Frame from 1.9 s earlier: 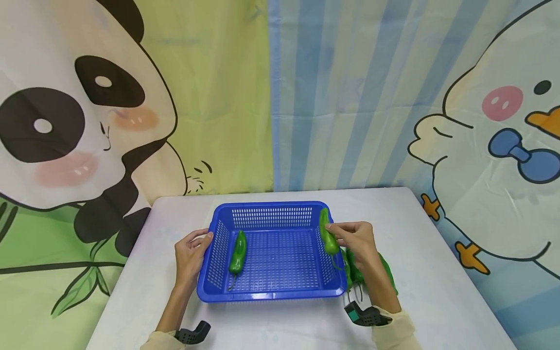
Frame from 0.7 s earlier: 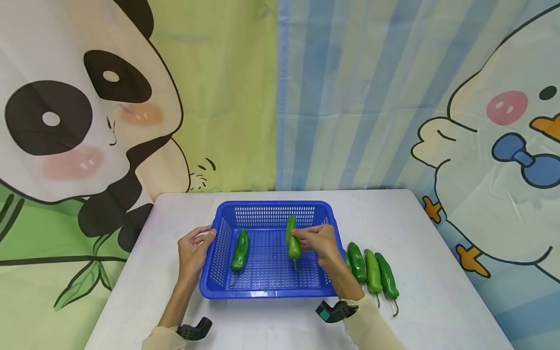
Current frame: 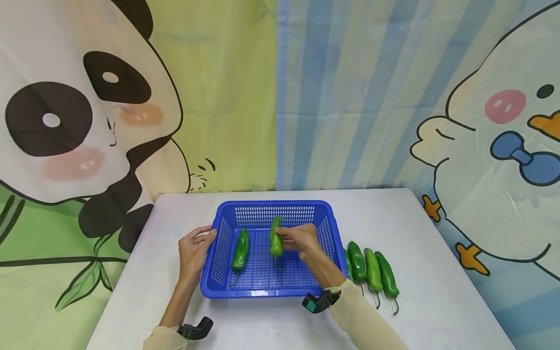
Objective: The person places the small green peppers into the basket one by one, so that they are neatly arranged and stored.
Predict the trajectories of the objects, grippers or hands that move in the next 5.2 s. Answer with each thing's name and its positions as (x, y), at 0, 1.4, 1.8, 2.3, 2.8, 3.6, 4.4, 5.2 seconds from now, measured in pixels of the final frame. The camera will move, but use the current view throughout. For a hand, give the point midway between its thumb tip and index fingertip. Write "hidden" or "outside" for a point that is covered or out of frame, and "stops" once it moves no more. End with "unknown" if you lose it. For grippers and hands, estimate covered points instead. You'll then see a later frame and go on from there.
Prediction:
light green pepper: (276, 238) (258, 245) (253, 247) stops
right hand: (277, 233) (257, 239) (253, 240) (253, 240) (255, 239) (266, 235) (275, 231) (294, 224)

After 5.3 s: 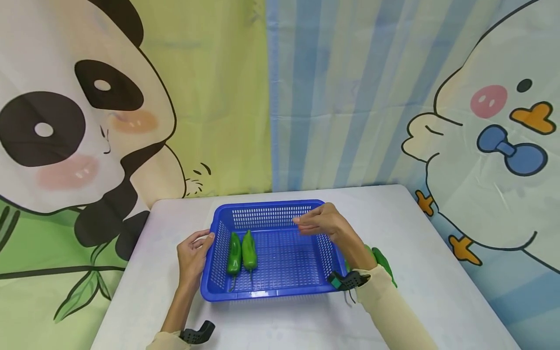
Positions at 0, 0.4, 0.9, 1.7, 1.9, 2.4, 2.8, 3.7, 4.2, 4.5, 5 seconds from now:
right hand: (294, 221) (313, 214) (339, 212) (369, 217) (375, 222) (386, 233) (391, 245) (385, 263) stops

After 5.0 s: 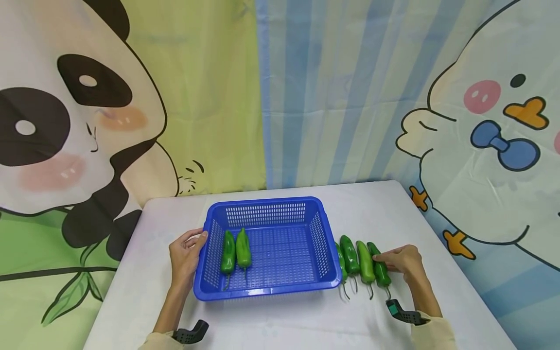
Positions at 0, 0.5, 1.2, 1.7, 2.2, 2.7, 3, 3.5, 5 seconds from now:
dark green pepper: (379, 265) (382, 262) (381, 247) (377, 243) (373, 241) (370, 240) (368, 239) (363, 237) (336, 232)
right hand: (380, 259) (385, 255) (384, 240) (380, 235) (375, 235) (373, 233) (371, 232) (367, 230) (337, 223)

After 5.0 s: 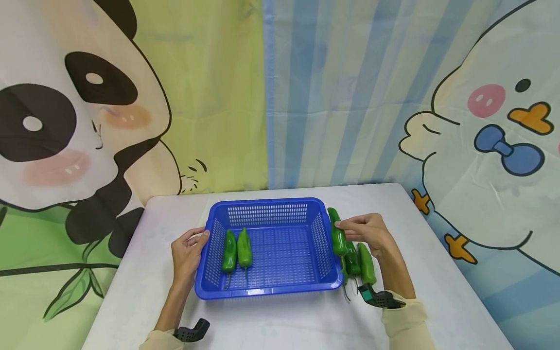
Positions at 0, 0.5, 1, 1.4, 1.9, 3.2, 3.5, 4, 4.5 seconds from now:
dark green pepper: (338, 233) (323, 231) (316, 232) (309, 232) (301, 233) (279, 236) (274, 237) (266, 239) (261, 242)
right hand: (339, 225) (323, 223) (316, 224) (308, 225) (300, 225) (277, 229) (273, 231) (265, 231) (262, 232)

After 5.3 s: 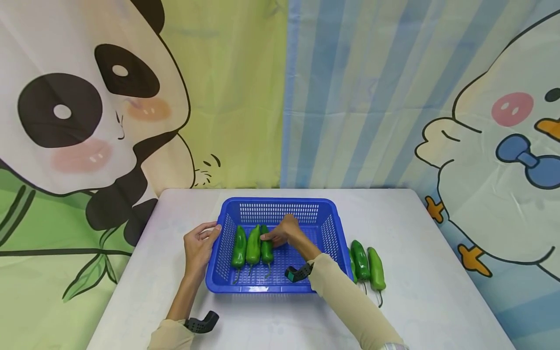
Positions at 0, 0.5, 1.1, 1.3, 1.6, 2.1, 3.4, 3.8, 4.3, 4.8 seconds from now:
right hand: (269, 233) (270, 232) (276, 227) (279, 227) (282, 227) (294, 220) (365, 228) (378, 237) (381, 250) (380, 258)

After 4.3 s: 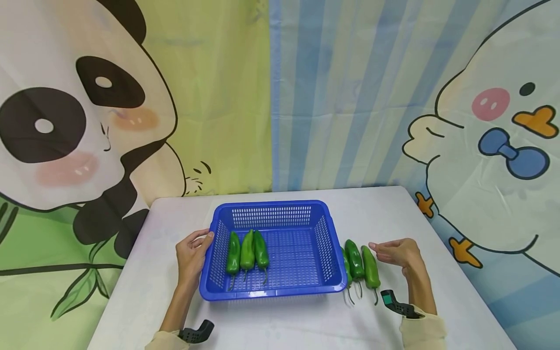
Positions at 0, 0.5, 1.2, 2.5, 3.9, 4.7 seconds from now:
light green pepper: (371, 267) (371, 267) (370, 268) (373, 268) (373, 260) (369, 256)
right hand: (374, 248) (374, 256) (371, 261) (375, 260) (375, 253) (369, 248)

